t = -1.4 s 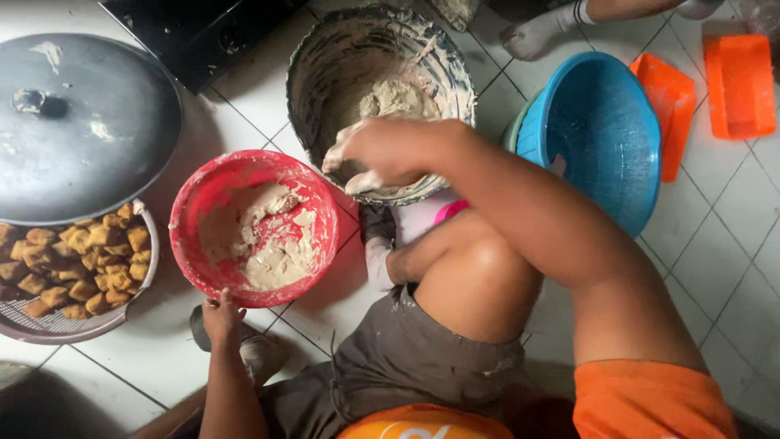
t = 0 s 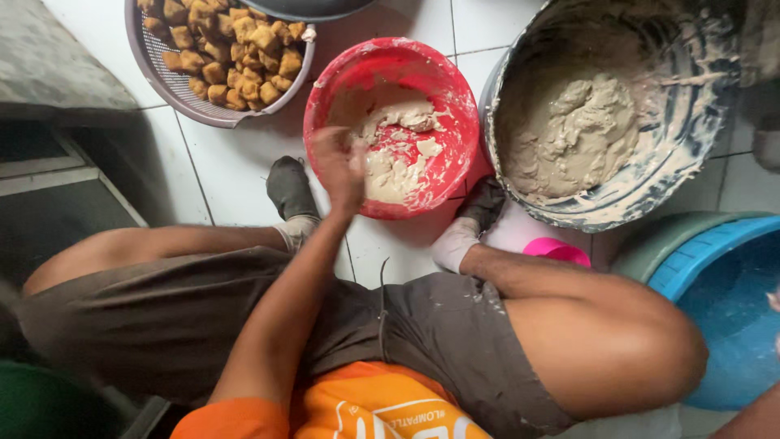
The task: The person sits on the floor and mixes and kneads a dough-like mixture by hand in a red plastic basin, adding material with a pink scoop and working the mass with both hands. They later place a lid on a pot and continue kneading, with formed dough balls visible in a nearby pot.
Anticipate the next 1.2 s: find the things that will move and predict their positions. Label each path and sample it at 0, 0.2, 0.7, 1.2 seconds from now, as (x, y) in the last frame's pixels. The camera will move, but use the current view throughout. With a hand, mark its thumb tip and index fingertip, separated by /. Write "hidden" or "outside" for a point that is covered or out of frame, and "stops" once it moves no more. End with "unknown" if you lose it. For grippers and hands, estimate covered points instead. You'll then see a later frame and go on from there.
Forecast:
pink plastic scoop: hidden (599, 97) (428, 134) (428, 167)
left hand: (363, 145)/(346, 133) (485, 178)/(505, 172) (435, 165)/(446, 167) (310, 125)/(292, 126)
right hand: (751, 277)/(741, 278) (626, 201)/(619, 206) (436, 141)/(425, 153) (425, 166)/(420, 164)

